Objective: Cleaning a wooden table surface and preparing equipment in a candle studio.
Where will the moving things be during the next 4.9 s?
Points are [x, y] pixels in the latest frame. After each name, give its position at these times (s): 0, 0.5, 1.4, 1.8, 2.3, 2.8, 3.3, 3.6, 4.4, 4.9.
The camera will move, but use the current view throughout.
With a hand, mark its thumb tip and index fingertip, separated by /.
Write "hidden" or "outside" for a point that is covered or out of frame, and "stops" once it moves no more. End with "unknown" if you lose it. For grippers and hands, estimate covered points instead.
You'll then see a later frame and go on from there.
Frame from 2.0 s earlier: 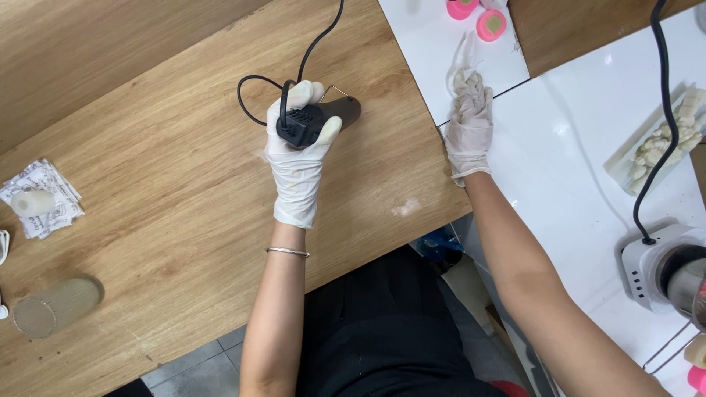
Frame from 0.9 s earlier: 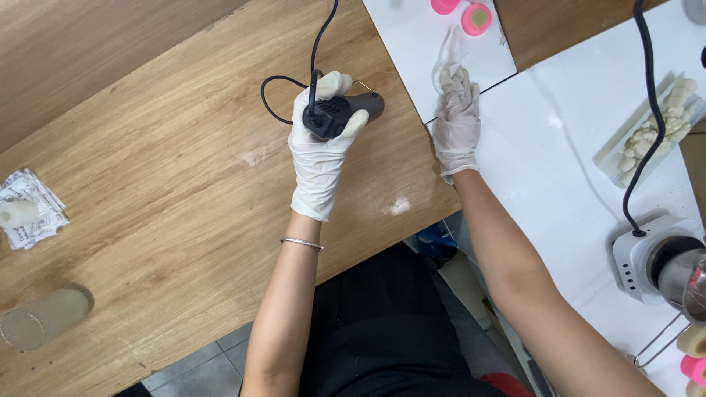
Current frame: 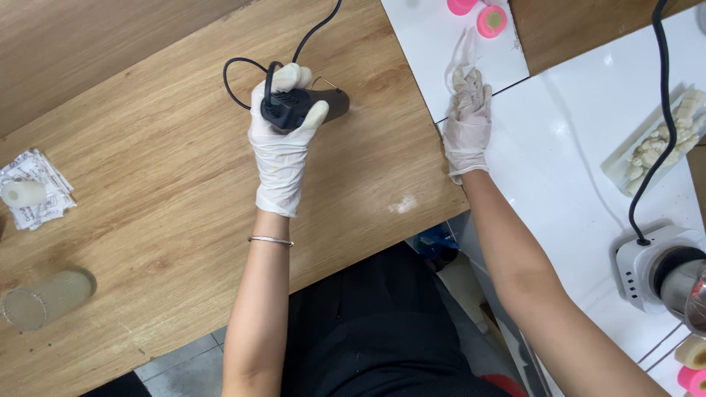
black corded heat gun: [306, 108] [237, 136] [165, 164] [208, 156] [254, 152] [281, 144] [301, 134] [318, 126] [374, 106] [392, 106]
crumpled white wipe: [466, 69] [375, 80] [382, 62] [371, 116] [463, 91] stops
left hand: [327, 109]/[296, 82] [260, 136]/[215, 110] [193, 160]/[133, 143] [233, 155]/[182, 130] [279, 152]/[238, 126] [302, 144]/[263, 118] [321, 135]/[287, 108] [339, 128]/[306, 99] [394, 109]/[368, 79] [408, 108]/[383, 81]
right hand: [456, 102]/[456, 73] [374, 114]/[366, 86] [384, 98]/[370, 72] [386, 138]/[381, 109] [457, 119]/[456, 93] [456, 121]/[455, 96] stops

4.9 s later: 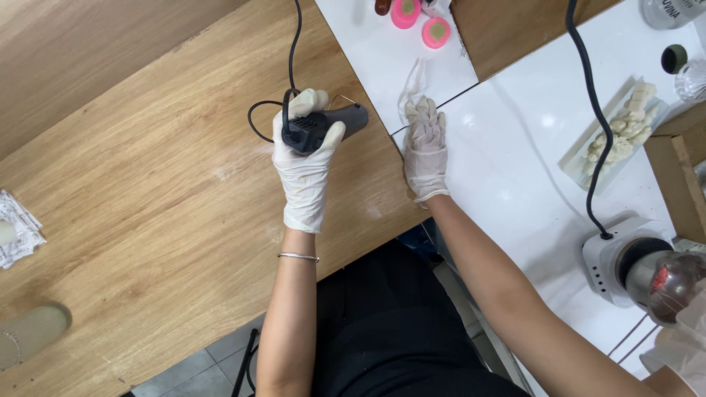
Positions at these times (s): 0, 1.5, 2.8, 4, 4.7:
black corded heat gun: [325, 127] [263, 162] [167, 223] [228, 203] [248, 194]
crumpled white wipe: [417, 97] [417, 99] [360, 79] [421, 114] [423, 114]
left hand: [343, 127]/[312, 104] [280, 160]/[244, 141] [192, 215]/[137, 208] [250, 199]/[205, 183] [270, 189]/[228, 172]
right hand: [415, 131]/[412, 107] [412, 130]/[410, 107] [364, 118]/[342, 86] [425, 143]/[416, 121] [427, 145]/[420, 122]

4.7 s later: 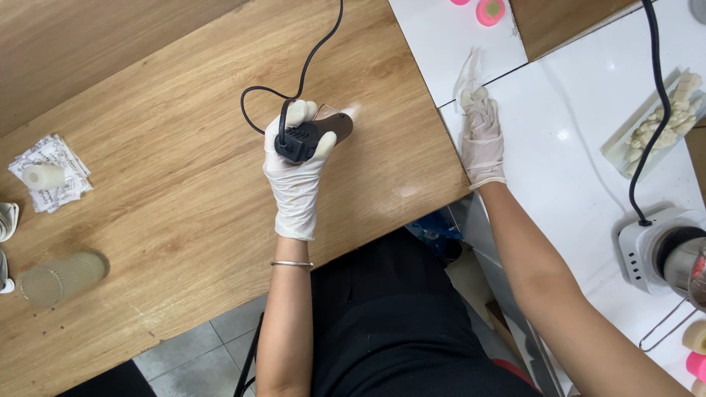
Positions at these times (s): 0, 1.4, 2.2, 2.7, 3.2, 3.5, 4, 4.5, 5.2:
black corded heat gun: [314, 137] [346, 116] [364, 105] [378, 99] [397, 92] [404, 87] [407, 64] [356, 95] [218, 161]
crumpled white wipe: [471, 88] [472, 85] [472, 84] [471, 86] [473, 84] [472, 83] [473, 83] [471, 80] [422, 64]
left hand: [334, 135]/[299, 111] [361, 118]/[333, 89] [381, 107]/[355, 78] [394, 101]/[370, 72] [413, 96]/[391, 68] [422, 91]/[400, 61] [426, 69]/[404, 38] [378, 99]/[349, 68] [240, 161]/[188, 149]
right hand: [472, 120]/[468, 97] [470, 118]/[465, 93] [471, 120]/[467, 96] [469, 124]/[470, 97] [472, 120]/[469, 97] [472, 121]/[470, 96] [475, 121]/[469, 96] [468, 113]/[463, 89] [396, 102]/[399, 74]

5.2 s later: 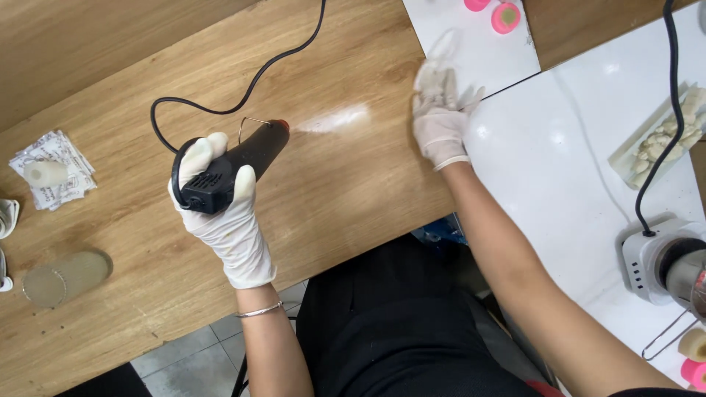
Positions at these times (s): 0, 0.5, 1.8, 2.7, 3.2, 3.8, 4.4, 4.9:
black corded heat gun: [234, 168] [248, 184] [306, 172] [332, 172] [343, 168] [356, 163] [368, 161] [380, 156]
crumpled white wipe: [435, 71] [428, 65] [477, 124] stops
left hand: [256, 167]/[204, 154] [273, 180]/[225, 169] [326, 173]/[291, 150] [352, 174]/[317, 152] [360, 169]/[330, 148] [374, 166]/[344, 145] [386, 163]/[356, 141] [397, 159]/[372, 134]
right hand: [406, 108]/[410, 80] [414, 100]/[419, 71] [470, 160]/[468, 137] [469, 158]/[472, 135] stops

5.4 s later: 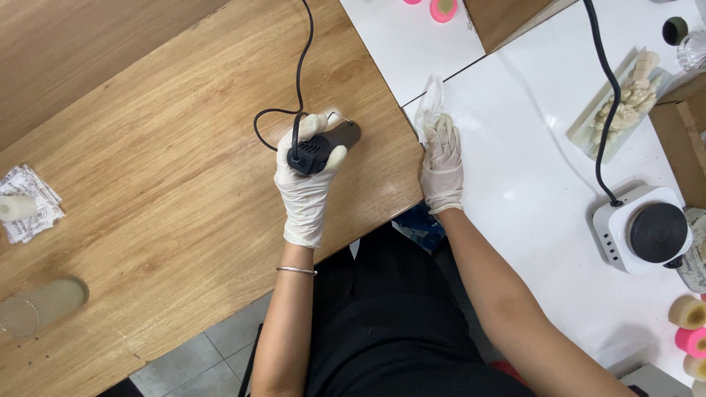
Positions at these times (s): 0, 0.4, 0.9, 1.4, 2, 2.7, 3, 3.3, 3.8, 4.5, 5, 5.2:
black corded heat gun: [324, 147] [331, 143] [340, 135] [349, 130] [360, 126] [314, 151] [256, 191] [202, 223] [193, 229] [259, 195] [269, 193] [268, 191]
crumpled white wipe: [431, 108] [431, 109] [432, 109] [431, 109] [430, 110] [431, 108] [419, 101] [290, 143] [278, 136] [404, 128] [419, 119] [418, 117]
left hand: [343, 149]/[309, 128] [348, 146]/[319, 123] [359, 137]/[328, 111] [369, 132]/[340, 108] [380, 128]/[352, 103] [337, 155]/[304, 131] [280, 188]/[238, 174] [230, 219]/[177, 217] [217, 226]/[162, 224] [285, 194]/[241, 176] [292, 186]/[248, 174] [291, 184]/[248, 174]
right hand: [430, 147]/[431, 126] [431, 147]/[431, 125] [432, 147]/[431, 124] [430, 148]/[429, 126] [430, 149]/[431, 124] [431, 148]/[430, 125] [420, 137]/[417, 113] [324, 168]/[316, 140] [318, 157]/[292, 143] [417, 160]/[403, 144] [428, 153]/[416, 134] [428, 153]/[416, 132]

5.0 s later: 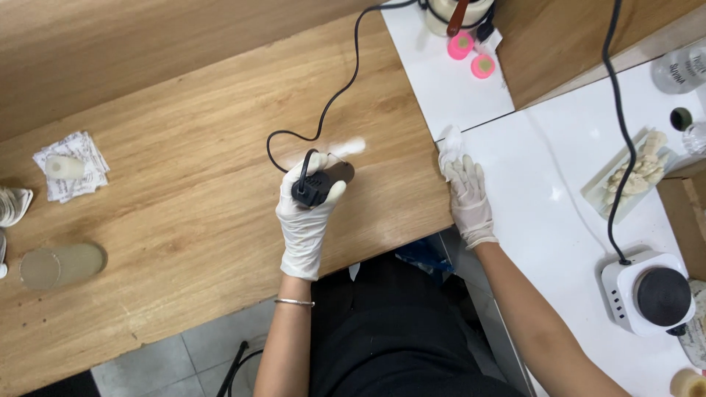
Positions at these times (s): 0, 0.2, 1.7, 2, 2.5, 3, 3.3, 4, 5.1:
black corded heat gun: [323, 183] [322, 182] [346, 178] [352, 176] [365, 172] [373, 163] [384, 161] [412, 157] [397, 147]
crumpled white wipe: [451, 152] [450, 151] [452, 151] [452, 151] [453, 152] [453, 150] [453, 150] [453, 151] [508, 149]
left hand: [343, 182]/[311, 163] [342, 181]/[310, 163] [363, 180]/[336, 156] [368, 179]/[344, 155] [381, 176]/[359, 151] [386, 168]/[364, 146] [397, 165]/[377, 141] [428, 162]/[411, 134] [408, 145]/[391, 122]
right hand: [454, 185]/[447, 165] [455, 185]/[447, 163] [456, 184]/[449, 164] [456, 185]/[450, 165] [458, 184]/[451, 167] [459, 183]/[453, 167] [459, 183]/[452, 167] [460, 183]/[453, 165] [499, 170]/[504, 157]

